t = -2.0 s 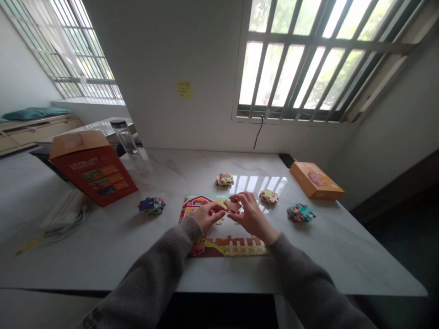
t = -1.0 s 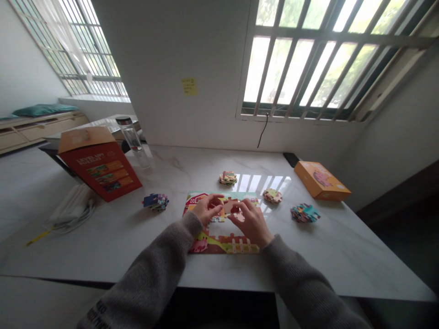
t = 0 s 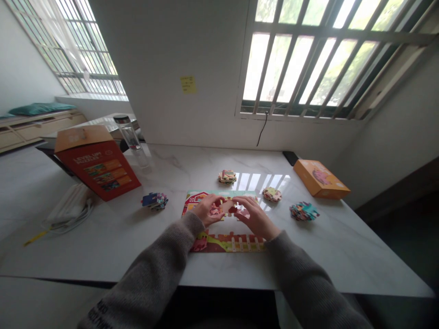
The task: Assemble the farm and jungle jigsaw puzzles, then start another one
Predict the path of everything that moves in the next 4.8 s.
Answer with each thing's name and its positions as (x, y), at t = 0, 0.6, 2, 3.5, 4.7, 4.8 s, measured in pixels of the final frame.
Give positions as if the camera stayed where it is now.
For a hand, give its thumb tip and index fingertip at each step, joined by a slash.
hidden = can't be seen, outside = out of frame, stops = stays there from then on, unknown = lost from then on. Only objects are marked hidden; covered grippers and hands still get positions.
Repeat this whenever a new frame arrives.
pink and brown cow-body puzzle piece: (227, 207) (245, 205) (239, 222) (241, 213) (246, 227) (246, 227)
left hand: (222, 213)/(225, 200) (218, 208)/(223, 205) (232, 218)/(236, 211) (233, 218)/(240, 204) (244, 236)/(240, 224) (244, 236)/(240, 224)
right hand: (237, 213)/(233, 200) (252, 208)/(248, 200) (250, 229)/(247, 218) (244, 217)/(248, 208) (262, 235)/(252, 232) (261, 236)/(251, 234)

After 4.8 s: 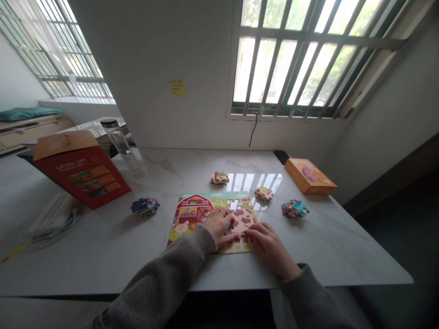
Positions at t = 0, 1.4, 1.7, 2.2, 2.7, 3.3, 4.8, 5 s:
green grass puzzle piece: (264, 192) (264, 192) (264, 192) (263, 191) (263, 189) (224, 206) (221, 212) (221, 215)
left hand: (237, 236)/(233, 224) (235, 229)/(236, 223) (233, 229)/(236, 223) (230, 224)/(234, 219) (228, 219)/(232, 216) (220, 216)/(222, 199) (203, 209)/(209, 207) (206, 215)/(211, 216)
right hand: (253, 235)/(243, 234) (250, 238)/(242, 235) (251, 238)/(243, 234) (266, 194)/(268, 189) (265, 193)/(265, 186) (234, 214)/(227, 198) (232, 219)/(227, 215) (231, 221)/(226, 218)

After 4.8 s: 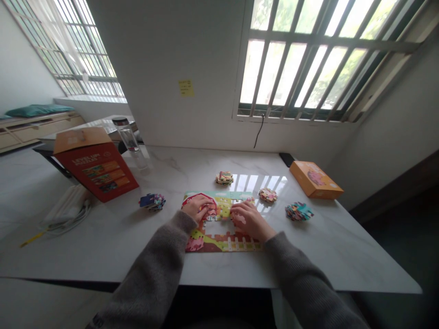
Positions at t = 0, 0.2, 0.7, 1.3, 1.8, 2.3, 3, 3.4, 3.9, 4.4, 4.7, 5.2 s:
green grass puzzle piece: (225, 211) (224, 214) (224, 226) stops
pink cow-face puzzle piece: (268, 194) (268, 194) (268, 194) (268, 194) (268, 194) (268, 194) (266, 193) (270, 193) (220, 205) (223, 212) stops
left hand: (208, 207)/(213, 205) (210, 213)/(215, 214) (212, 215)/(216, 216) (224, 232)/(229, 227) (221, 223)/(225, 219) (223, 225)/(226, 222) (224, 222)/(228, 221) (221, 216)/(224, 215) (218, 204)/(217, 209) (216, 205)/(216, 209) (216, 212)/(219, 212) (220, 217)/(222, 215)
right hand: (235, 219)/(231, 214) (234, 220)/(230, 217) (233, 233)/(231, 232) (246, 232)/(235, 234) (249, 228)/(240, 226) (247, 232)/(238, 234) (269, 197)/(270, 193) (267, 197)/(270, 191) (222, 217)/(223, 201) (229, 216)/(225, 209) (232, 216)/(229, 213) (231, 218)/(226, 214)

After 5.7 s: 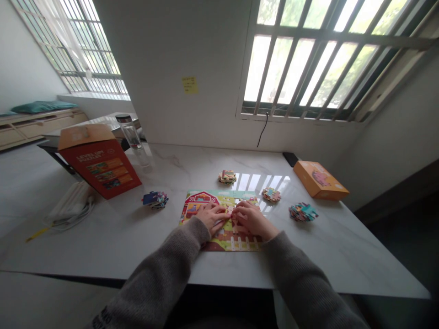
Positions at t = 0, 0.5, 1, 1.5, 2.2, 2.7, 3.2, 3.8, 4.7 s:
left hand: (225, 223)/(230, 217) (226, 226)/(233, 222) (229, 228)/(235, 223) (228, 227)/(235, 221) (230, 217)/(232, 219) (232, 217)/(232, 219) (232, 220)/(232, 218) (224, 219)/(228, 212) (223, 217)/(225, 217)
right hand: (235, 216)/(232, 216) (237, 217)/(234, 220) (240, 224)/(234, 223) (241, 227)/(232, 220) (241, 229)/(230, 222) (241, 230)/(232, 230) (237, 242)/(230, 234) (238, 232)/(232, 224) (233, 217)/(228, 217)

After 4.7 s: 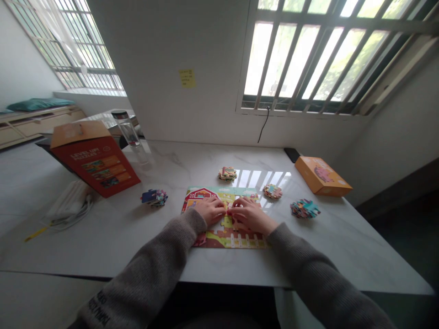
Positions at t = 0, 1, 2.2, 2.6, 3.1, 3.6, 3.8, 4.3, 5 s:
teal farmer puzzle piece: (272, 190) (272, 190) (270, 189) (271, 190) (271, 187) (228, 197) (229, 198) (225, 196) (218, 212)
left hand: (223, 215)/(226, 214) (225, 222)/(233, 217) (208, 201)/(209, 191) (208, 201)/(210, 193) (211, 200)/(215, 193) (226, 211)/(224, 198) (225, 209)/(224, 200) (221, 207)/(221, 196) (206, 204)/(211, 205)
right hand: (233, 214)/(229, 214) (240, 225)/(234, 226) (270, 193)/(271, 190) (271, 193)/(271, 189) (269, 193)/(268, 180) (224, 202)/(225, 190) (223, 202)/(223, 193) (225, 200)/(224, 191) (224, 222)/(219, 215)

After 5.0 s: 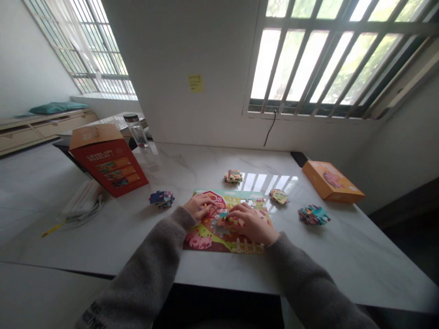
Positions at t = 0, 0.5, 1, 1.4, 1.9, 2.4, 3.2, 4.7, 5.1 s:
yellow-green patterned puzzle piece: (279, 195) (279, 195) (279, 195) (279, 195) (279, 195) (279, 195) (264, 195) (255, 198) (251, 205)
left hand: (212, 207)/(217, 208) (212, 215)/(213, 217) (213, 218)/(214, 218) (211, 232)/(217, 228) (220, 241)/(222, 232) (222, 241)/(225, 234) (223, 218)/(224, 219) (223, 203)/(225, 203) (226, 210)/(230, 208)
right hand: (230, 226)/(225, 219) (226, 234)/(220, 228) (226, 233)/(220, 229) (226, 233)/(219, 232) (233, 229)/(224, 232) (253, 207)/(248, 203) (263, 200)/(267, 188) (259, 204)/(256, 194) (253, 208)/(249, 205)

